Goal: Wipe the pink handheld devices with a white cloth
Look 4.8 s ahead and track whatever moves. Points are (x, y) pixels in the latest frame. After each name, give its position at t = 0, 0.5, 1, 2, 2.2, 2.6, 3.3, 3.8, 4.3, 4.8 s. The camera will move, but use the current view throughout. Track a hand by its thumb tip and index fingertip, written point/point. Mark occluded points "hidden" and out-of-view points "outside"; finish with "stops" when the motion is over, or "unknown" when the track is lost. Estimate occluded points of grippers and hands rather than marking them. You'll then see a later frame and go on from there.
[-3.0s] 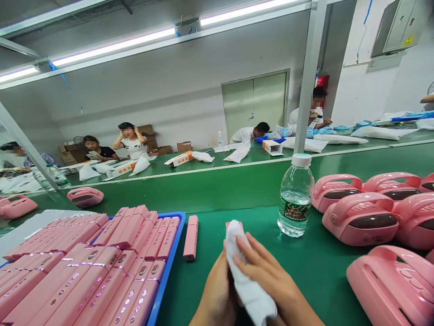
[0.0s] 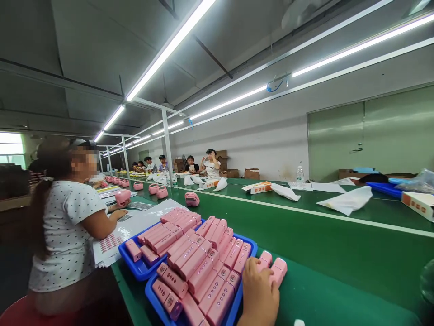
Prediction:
white cloth: (299, 322) outside outside outside outside outside outside outside outside outside
pink handheld device: hidden hidden (274, 306) outside outside outside (304, 305) (317, 302) outside outside
left hand: (270, 280)/(275, 273) (193, 268)/(191, 262) (277, 289)/(268, 270) outside (315, 287)/(323, 324) (322, 307)/outside (276, 260)/(279, 272) (294, 271)/(286, 257) outside (355, 317)/outside

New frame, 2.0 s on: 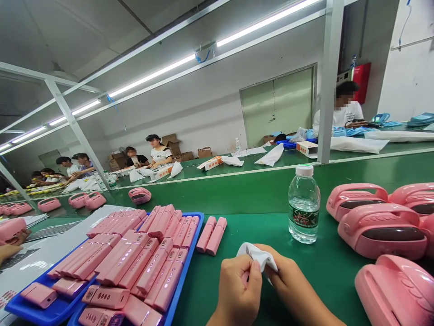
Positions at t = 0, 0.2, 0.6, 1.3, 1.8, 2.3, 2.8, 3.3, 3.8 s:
white cloth: (258, 256) (256, 261) (256, 258) (260, 271) (266, 264) (287, 248) (285, 244) (252, 280) (283, 259)
pink handheld device: (245, 279) (233, 282) (236, 285) (228, 250) (237, 242) (261, 254) (260, 252) (240, 237) (249, 251)
left hand: (255, 260)/(254, 289) (228, 235)/(233, 260) (236, 246)/(238, 263) (208, 225)/(209, 235) (222, 227)/(217, 218) (270, 261)/(261, 254) (256, 240)/(265, 260) (221, 223)/(245, 235) (243, 232)/(255, 250)
right hand: (259, 262)/(246, 248) (261, 263)/(246, 249) (264, 266)/(247, 250) (256, 250)/(244, 258) (254, 257)/(250, 242) (276, 236)/(277, 228) (282, 240)/(275, 222) (256, 275)/(243, 272) (277, 233)/(270, 231)

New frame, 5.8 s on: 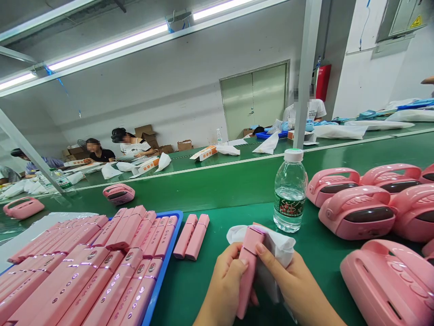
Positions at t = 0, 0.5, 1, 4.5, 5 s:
pink handheld device: (248, 271) (248, 271) (248, 269) (183, 238) (183, 238)
pink handheld device: hidden hidden hidden (180, 215) (248, 246)
left hand: (248, 258)/(256, 255) (248, 248)/(256, 255) (246, 247)/(255, 253) (184, 226)/(185, 208) (265, 274)/(252, 249)

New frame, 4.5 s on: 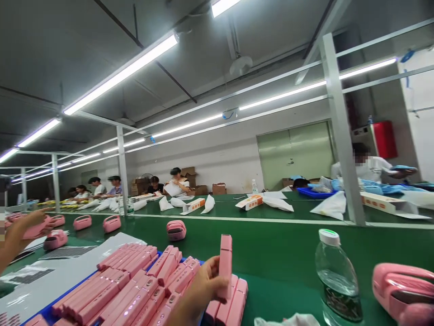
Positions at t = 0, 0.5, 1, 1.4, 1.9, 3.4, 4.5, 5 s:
pink handheld device: (224, 267) outside (272, 321) outside (284, 310) (269, 310) outside outside
left hand: (228, 279)/(228, 261) outside outside/(266, 298) outside (297, 317)/(291, 323) (257, 275)/(246, 277) (260, 305)/(253, 320) unknown

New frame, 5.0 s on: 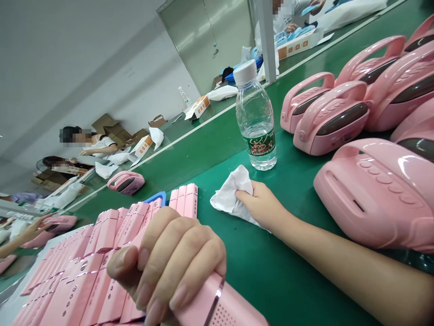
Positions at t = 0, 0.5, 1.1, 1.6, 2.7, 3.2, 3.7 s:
white cloth: (232, 193) (232, 192) (234, 183) (231, 187) (230, 194) (222, 199) (234, 197)
pink handheld device: (199, 274) (206, 266) (215, 213) (209, 218) (214, 251) (216, 243) (194, 261)
right hand: (236, 192)/(235, 197) (236, 193)/(235, 197) (232, 195)/(233, 198) (233, 194)/(233, 197) (236, 194)/(235, 199) (228, 204)/(226, 210) (233, 191)/(232, 194)

